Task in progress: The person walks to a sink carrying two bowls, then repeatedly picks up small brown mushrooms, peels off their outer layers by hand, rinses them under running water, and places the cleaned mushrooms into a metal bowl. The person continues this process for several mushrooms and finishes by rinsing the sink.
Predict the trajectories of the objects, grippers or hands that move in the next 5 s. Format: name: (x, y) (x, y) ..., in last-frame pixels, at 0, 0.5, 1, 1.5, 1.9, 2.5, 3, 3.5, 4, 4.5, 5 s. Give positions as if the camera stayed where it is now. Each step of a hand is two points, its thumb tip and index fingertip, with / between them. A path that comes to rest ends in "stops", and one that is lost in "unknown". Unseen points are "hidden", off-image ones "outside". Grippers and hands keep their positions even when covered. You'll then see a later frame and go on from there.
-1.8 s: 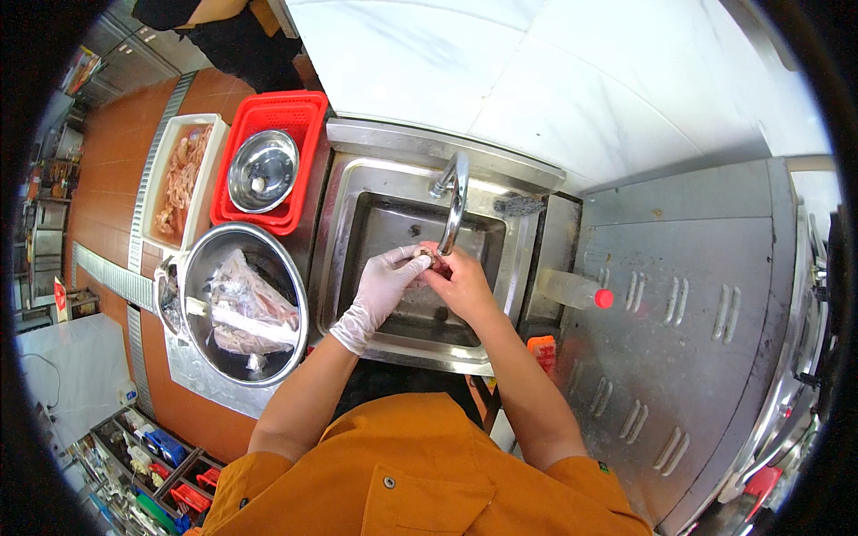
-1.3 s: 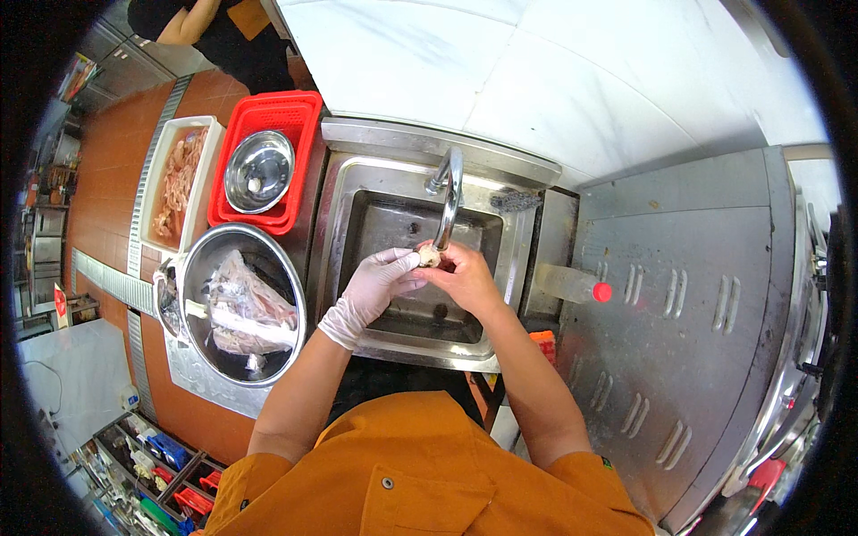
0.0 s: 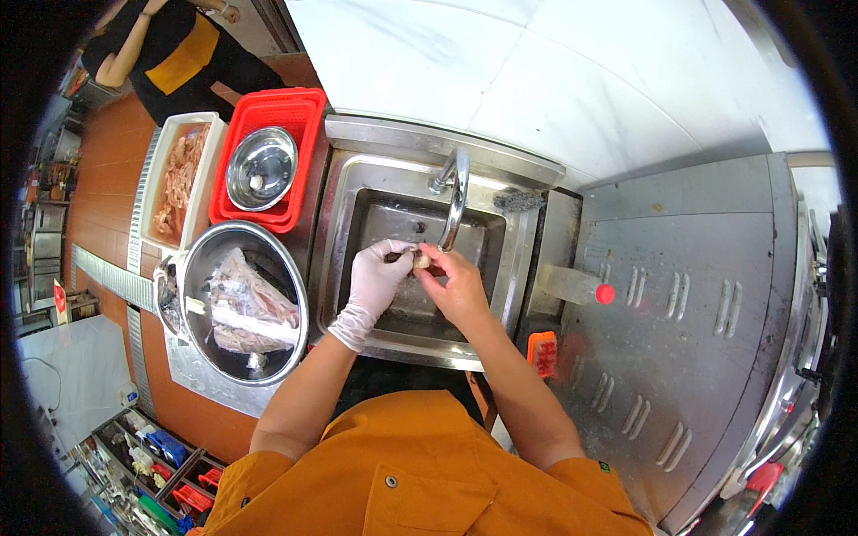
small round mushroom: (421, 260) (435, 253) (340, 209) (256, 173) stops
small round mushroom: hidden hidden hidden hidden hidden (418, 271) (431, 244) (435, 244) (430, 246) (429, 251) (427, 259)
left hand: (412, 253)/(414, 250) (405, 248)/(411, 244) (403, 288)/(410, 289) (395, 294)/(404, 295) (385, 265)/(387, 259) (385, 273)/(388, 268) (419, 241)/(428, 235) (421, 241)/(431, 233) (418, 249)/(430, 240) (415, 256)/(421, 244) (420, 262)/(427, 254)
right hand: (422, 272)/(423, 247) (435, 264)/(435, 240) (389, 257)/(391, 244) (292, 225)/(293, 214) (436, 253)/(437, 242) (418, 274)/(416, 266) (426, 250)/(428, 238) (436, 241)/(432, 231) (435, 241)/(430, 241) (425, 249)/(425, 250) (429, 245)/(428, 251)

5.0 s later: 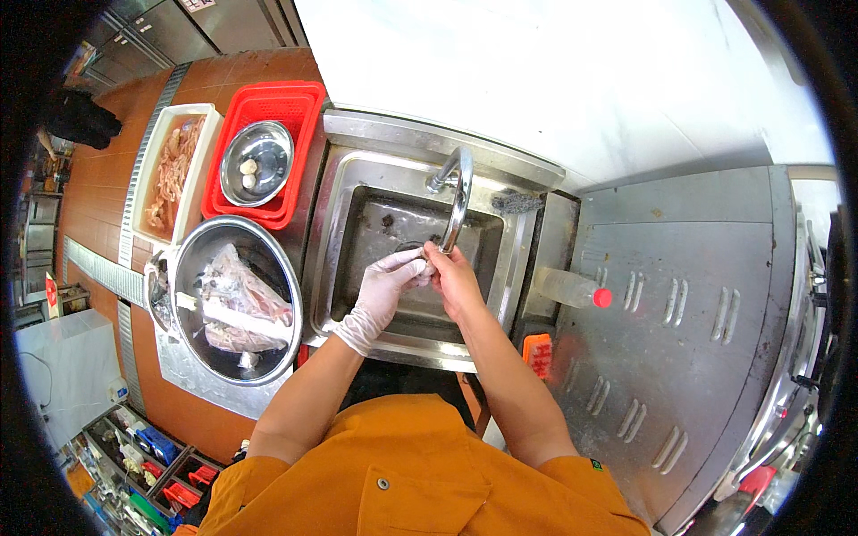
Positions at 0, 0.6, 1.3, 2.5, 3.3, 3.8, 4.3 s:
small round mushroom: (425, 260) (414, 250) (424, 243) (426, 244) (422, 259) (413, 248) hidden
left hand: (418, 263)/(424, 254) (403, 248)/(415, 244) (429, 256)/(432, 247) (422, 252)/(435, 247) (420, 253)/(433, 248) (404, 242)/(425, 236) (287, 184)/(287, 178)
right hand: (427, 245)/(426, 252) (430, 248)/(425, 252) (436, 245)/(436, 249) (435, 251)/(435, 251) (442, 259)/(442, 262) (447, 271)/(451, 264) (442, 273)/(448, 253)

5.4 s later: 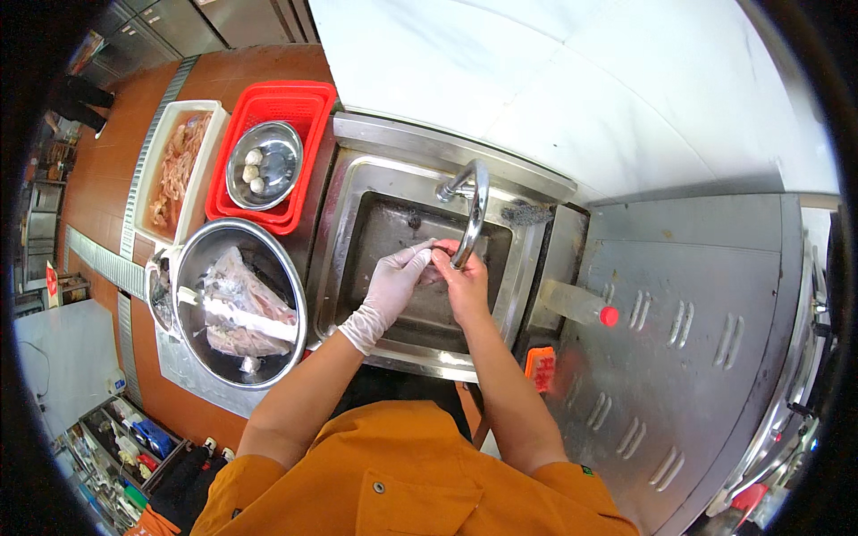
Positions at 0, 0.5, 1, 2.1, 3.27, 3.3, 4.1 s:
small round mushroom: (437, 253) (439, 254) (440, 257) (444, 266) (429, 271) (429, 270) (268, 168)
left hand: (426, 253)/(436, 244) (433, 260)/(438, 248) (430, 260)/(440, 266) (439, 272)/(442, 278) (431, 280)/(439, 260) (428, 279)/(438, 258) (308, 214)/(288, 188)
right hand: (435, 254)/(436, 244) (455, 245)/(442, 242) (442, 265)/(437, 248) (461, 260)/(440, 256) (445, 271)/(442, 284) (447, 273)/(444, 284) (417, 272)/(423, 250)

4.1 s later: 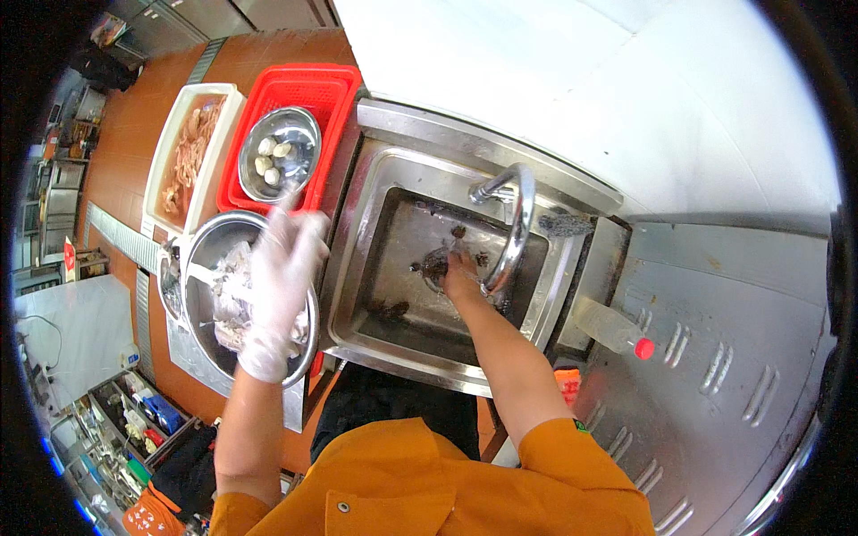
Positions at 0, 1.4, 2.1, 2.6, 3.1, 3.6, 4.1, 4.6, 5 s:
small round mushroom: hidden (471, 284) (475, 278) (451, 290) (465, 277) (445, 279) (439, 281) (328, 206) (254, 155)
left hand: (314, 222)/(294, 189) (463, 296)/(462, 272) (472, 290)/(475, 280) (453, 278)/(460, 270) (443, 281)/(454, 271) (444, 297)/(450, 257) (441, 297)/(448, 249) (428, 306)/(451, 262) (290, 178)/(277, 142)
right hand: (442, 278)/(450, 254) (472, 270)/(466, 278) (478, 269)/(467, 280) (467, 281)/(461, 294) (458, 284)/(461, 286) (455, 293)/(453, 286) (478, 300)/(478, 276) (443, 304)/(454, 298) (475, 319)/(485, 310)

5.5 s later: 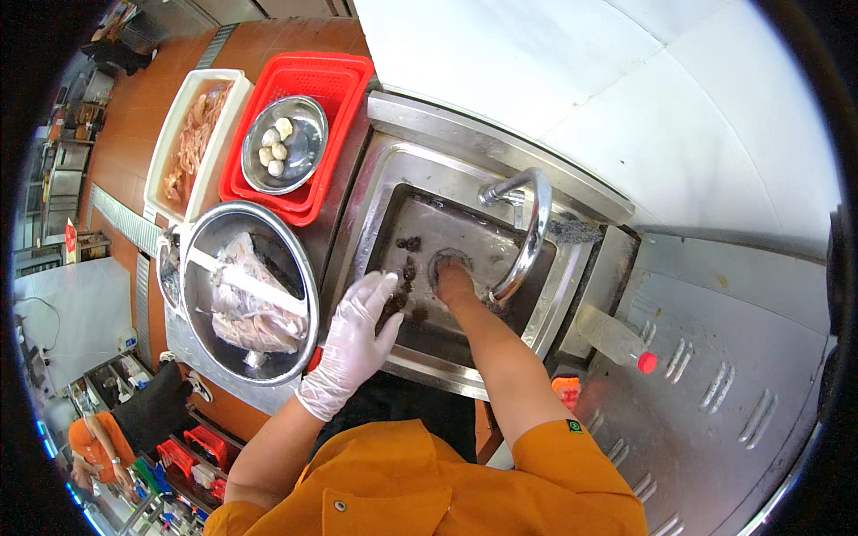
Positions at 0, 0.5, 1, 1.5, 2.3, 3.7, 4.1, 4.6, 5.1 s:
small round mushroom: hidden (450, 285) (456, 277) (474, 275) (469, 272) (455, 279) (464, 272) (470, 279) (470, 282)
left hand: (395, 317)/(394, 275) (411, 320)/(407, 288) (463, 308)/(470, 278) (480, 298)/(492, 277) (478, 294)/(498, 274) (468, 311)/(471, 296) (479, 319)/(496, 292) (482, 294)/(488, 310) (484, 293)/(496, 308)
right hand: (439, 291)/(442, 270) (454, 292)/(441, 272) (487, 310)/(474, 308) (489, 283)/(479, 290) (493, 284)/(479, 280) (461, 307)/(462, 304) (475, 308)/(484, 290) (499, 304)/(499, 298) (489, 312)/(499, 294)

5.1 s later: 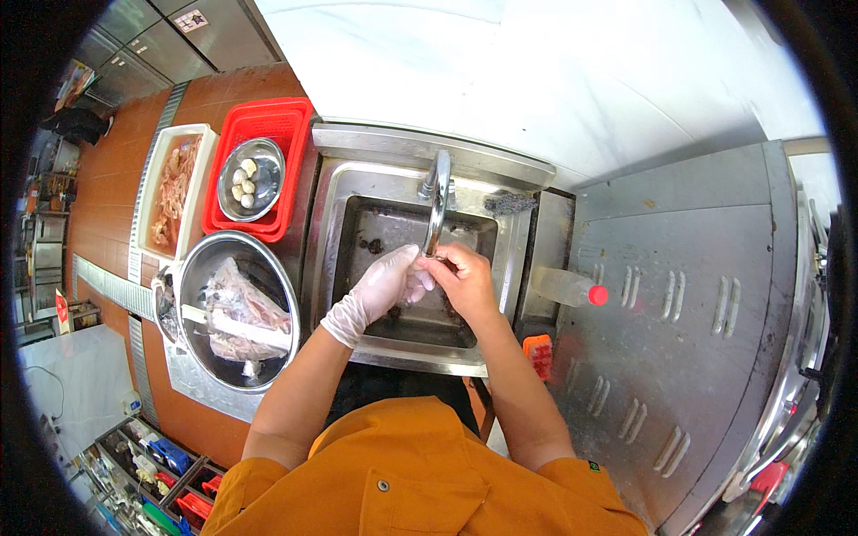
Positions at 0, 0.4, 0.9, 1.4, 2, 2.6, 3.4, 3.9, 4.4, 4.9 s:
small round mushroom: (420, 260) (408, 257) (418, 245) (344, 217) (256, 201) stops
small round mushroom: hidden hidden hidden hidden hidden (388, 259) (407, 263) (410, 272) (416, 281) (405, 277)
left hand: (416, 251)/(431, 263) (404, 243)/(423, 242) (418, 242)/(431, 230) (344, 216)/(353, 195) (255, 210)/(245, 189) (369, 274)/(361, 252) (413, 276)/(418, 273) (419, 286)/(418, 289) (415, 294)/(417, 306) (405, 278)/(410, 302)
right hand: (423, 264)/(428, 249) (453, 263)/(462, 254) (433, 254)/(434, 244) (427, 257)/(426, 236) (390, 287)/(392, 283) (397, 247)/(388, 247) (414, 262)/(415, 262) (425, 261)/(412, 266) (425, 261)/(410, 272) (410, 261)/(401, 268)

